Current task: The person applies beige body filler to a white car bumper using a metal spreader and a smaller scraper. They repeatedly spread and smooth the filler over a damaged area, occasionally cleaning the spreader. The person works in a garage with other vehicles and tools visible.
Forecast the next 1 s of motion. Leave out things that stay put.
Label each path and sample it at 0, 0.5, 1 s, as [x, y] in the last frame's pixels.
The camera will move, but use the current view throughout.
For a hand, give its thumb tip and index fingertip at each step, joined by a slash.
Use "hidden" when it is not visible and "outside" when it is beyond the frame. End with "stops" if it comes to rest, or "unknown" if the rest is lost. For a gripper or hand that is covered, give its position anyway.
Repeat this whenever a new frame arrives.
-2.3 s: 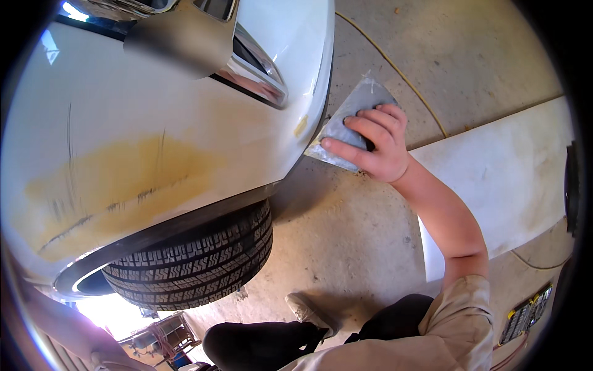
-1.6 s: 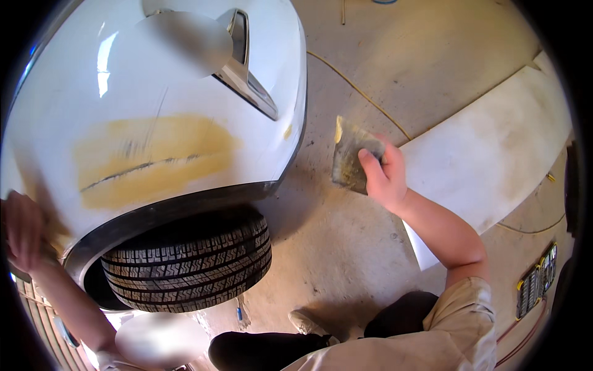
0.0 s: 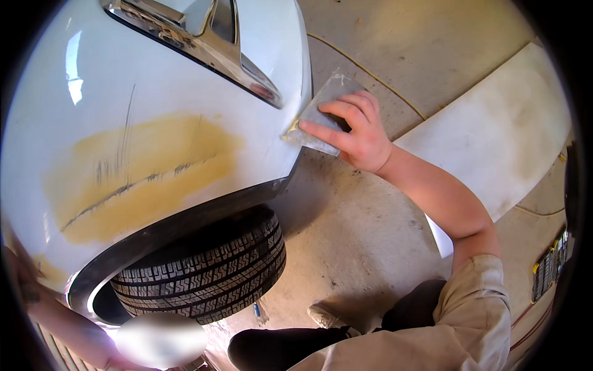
rectangular metal filler spreader: [326, 113] [321, 119] [366, 159]
right hand: [337, 132]/[307, 125] [332, 140]/[305, 132] [371, 165]/[357, 145]

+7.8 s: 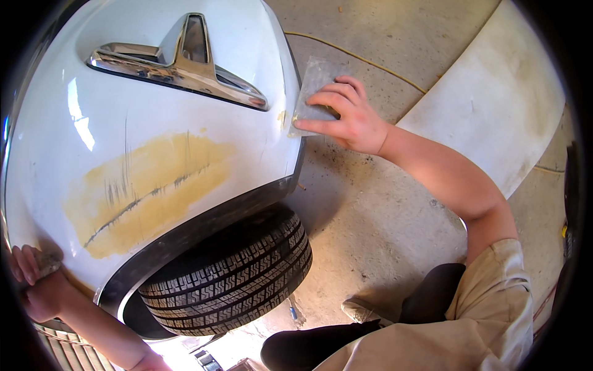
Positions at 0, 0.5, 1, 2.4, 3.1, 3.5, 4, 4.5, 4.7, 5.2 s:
rectangular metal filler spreader: [315, 96] [301, 93] [310, 91] [344, 221] [347, 274] [338, 106] [316, 105] [368, 219] [389, 239] [423, 237]
putty scraper with beige filler: hidden hidden [43, 259] [301, 274] [291, 288] [292, 326] [301, 321] [309, 292] [326, 287] [357, 288]
right hand: [332, 121]/[301, 124] [312, 116]/[289, 118] [320, 117]/[297, 120] [359, 225]/[336, 209] [372, 266]/[344, 270] [360, 124]/[333, 124] [338, 118]/[311, 124] [372, 210]/[364, 201] [390, 224]/[384, 216] [431, 229]/[433, 222]

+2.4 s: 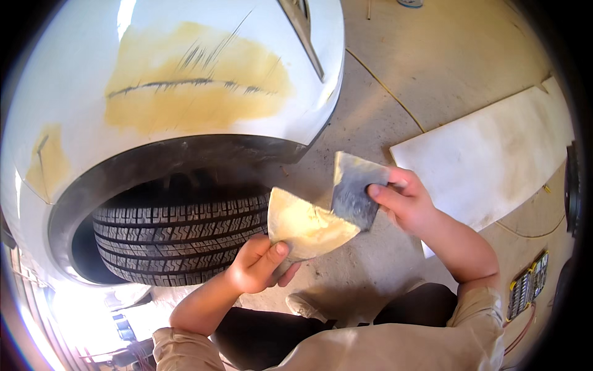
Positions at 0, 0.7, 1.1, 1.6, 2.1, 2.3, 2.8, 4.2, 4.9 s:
rectangular metal filler spreader: [358, 189] [339, 243] [372, 107] [352, 100] [356, 208] [368, 232] [389, 247] hidden hidden
putty scraper with beige filler: [304, 229] [281, 246] [266, 290] [272, 289] [289, 259] [306, 259] [322, 276] hidden hidden
left hand: [283, 248]/[307, 250] [266, 260]/[291, 258] [256, 298]/[278, 295] [264, 296]/[277, 292] [286, 282]/[291, 283] [300, 289]/[305, 284] [321, 293]/[317, 291] unknown
right hand: [370, 195]/[353, 178] [361, 242]/[340, 237] [380, 128]/[365, 117] [361, 118]/[344, 111] [363, 201]/[357, 192] [372, 219]/[367, 212] [399, 240]/[400, 236] unknown

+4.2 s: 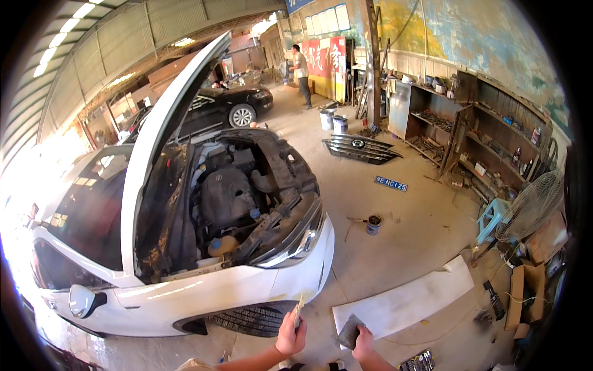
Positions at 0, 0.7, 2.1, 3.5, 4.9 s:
rectangular metal filler spreader: [349, 332] [261, 350] [245, 366] outside [213, 344]
putty scraper with beige filler: [298, 311] [253, 334] [242, 365] outside outside
left hand: [303, 322]/[304, 317] [282, 335]/[284, 329] [265, 365]/[278, 357] outside outside
right hand: [355, 329]/[354, 326] [270, 340]/[267, 336] [250, 356]/[247, 350] outside [215, 343]/[214, 343]

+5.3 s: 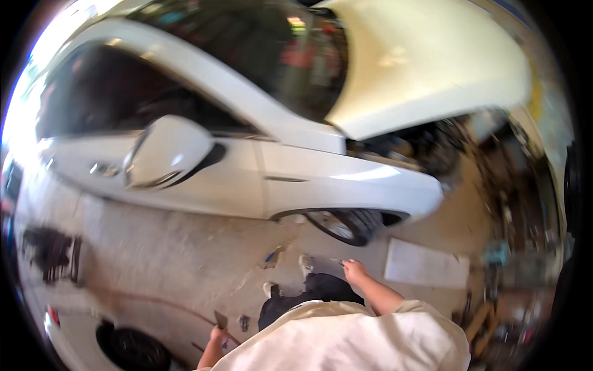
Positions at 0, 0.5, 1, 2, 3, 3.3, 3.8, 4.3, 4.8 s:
rectangular metal filler spreader: [337, 262] [387, 328] [382, 351] [424, 358] [463, 300] [477, 282] [497, 251] [495, 234] [493, 219]
putty scraper with beige filler: [221, 321] [230, 255] [329, 269] [437, 258] [425, 264] [426, 250] [462, 186] [455, 199] [468, 183]
left hand: [226, 330]/[225, 329] [233, 265]/[233, 266] [325, 278]/[320, 275] [433, 263]/[430, 260] [424, 271]/[420, 275] [425, 257]/[423, 259] [463, 191]/[460, 191] [456, 205]/[453, 206] [471, 188]/[467, 190]
right hand: [347, 268]/[344, 263] [385, 332]/[389, 326] [382, 351]/[382, 349] [424, 358]/[424, 358] [464, 300]/[463, 298] [461, 298]/[458, 301] [499, 252]/[497, 255] [480, 265]/[479, 268] [493, 219]/[492, 219]

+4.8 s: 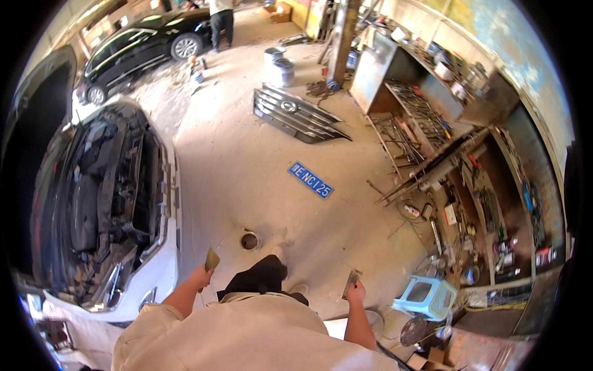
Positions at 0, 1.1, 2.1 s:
rectangular metal filler spreader: [351, 284] [333, 162] [263, 110]
putty scraper with beige filler: [211, 261] [220, 192] [192, 170]
left hand: [212, 273]/[208, 275] [225, 198]/[223, 203] [199, 169]/[197, 177]
right hand: [351, 284]/[352, 283] [333, 163]/[334, 161] [264, 108]/[266, 108]

